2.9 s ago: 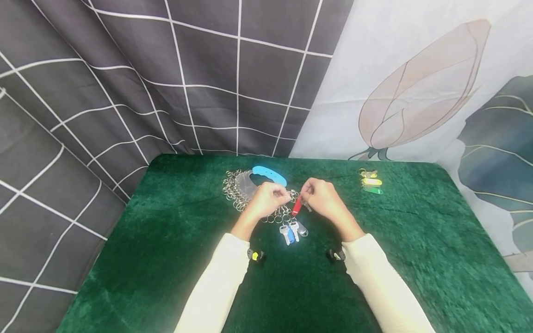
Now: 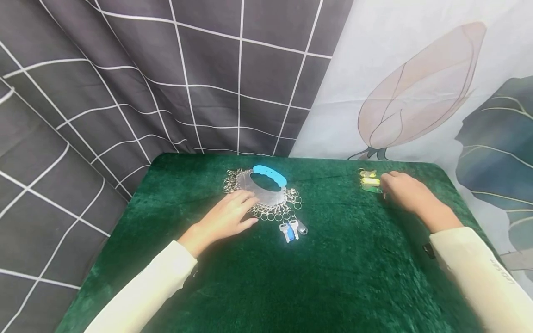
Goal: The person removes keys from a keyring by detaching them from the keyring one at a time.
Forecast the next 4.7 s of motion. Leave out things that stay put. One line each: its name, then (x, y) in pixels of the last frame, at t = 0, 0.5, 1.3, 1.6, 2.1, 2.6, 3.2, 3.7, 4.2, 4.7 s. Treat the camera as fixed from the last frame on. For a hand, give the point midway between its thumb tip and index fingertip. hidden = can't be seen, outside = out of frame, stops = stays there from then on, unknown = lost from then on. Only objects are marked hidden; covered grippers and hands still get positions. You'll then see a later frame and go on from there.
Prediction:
silver key with gray tag: (299, 228) (299, 228) (299, 228) (299, 228) (296, 229) (300, 226) (303, 218) (301, 211) stops
left hand: (261, 211) (263, 210) (278, 208) (280, 208) (283, 210) (287, 209) (293, 206) (297, 208) unknown
right hand: (387, 190) (369, 192) (313, 204) (299, 215) (300, 218) (303, 217) (304, 206) (301, 200) stops

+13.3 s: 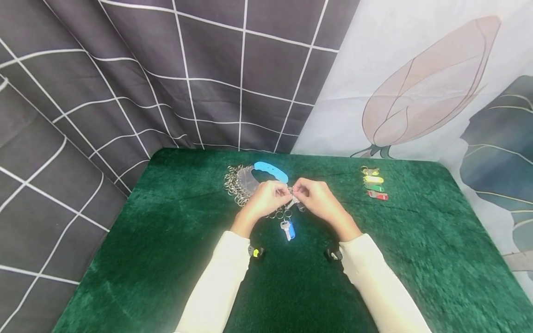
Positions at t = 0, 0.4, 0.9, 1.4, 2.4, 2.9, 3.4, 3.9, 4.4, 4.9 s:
silver key with gray tag: (295, 203) (295, 203) (295, 203) (295, 203) (295, 202) (295, 202) (299, 198) (303, 195) (310, 185) (318, 182)
left hand: (293, 199) (293, 198) (292, 199) (294, 199) (294, 198) (292, 199) (294, 198) (299, 203) (302, 211) (306, 211)
right hand: (297, 193) (297, 193) (297, 193) (298, 192) (296, 193) (299, 192) (305, 188) (309, 183) (316, 178) (326, 175)

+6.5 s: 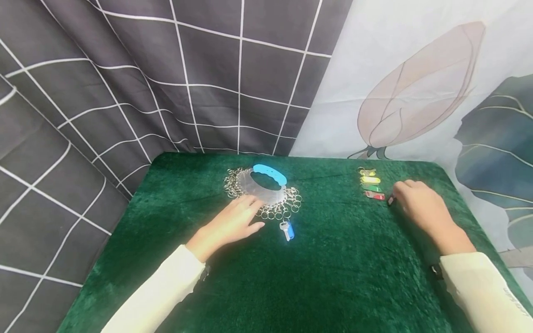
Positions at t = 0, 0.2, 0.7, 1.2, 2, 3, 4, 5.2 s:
silver key with gray tag: (391, 201) hidden hidden hidden (378, 203) stops
silver key with blue tag: (287, 230) (287, 230) (287, 230) (287, 230) (287, 230) (290, 231) (297, 225) (299, 216)
left hand: (267, 214) (266, 216) (268, 216) (270, 211) (273, 210) (280, 207) (282, 210) (293, 213)
right hand: (398, 197) (386, 199) (373, 198) (350, 200) (295, 211) (293, 219) (300, 213) (298, 205)

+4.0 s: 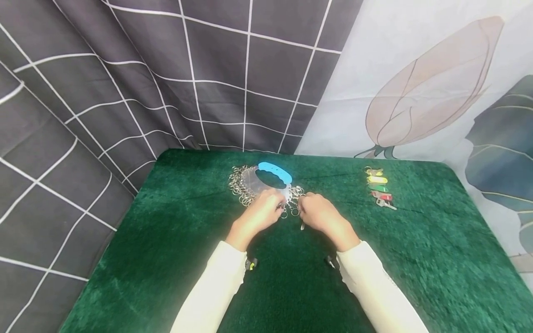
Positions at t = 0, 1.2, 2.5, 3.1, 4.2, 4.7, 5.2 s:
silver key with blue tag: (302, 225) (304, 215) (300, 210) stops
left hand: (287, 209) (298, 212) (293, 202) stops
right hand: (305, 213) (303, 204) (303, 198) stops

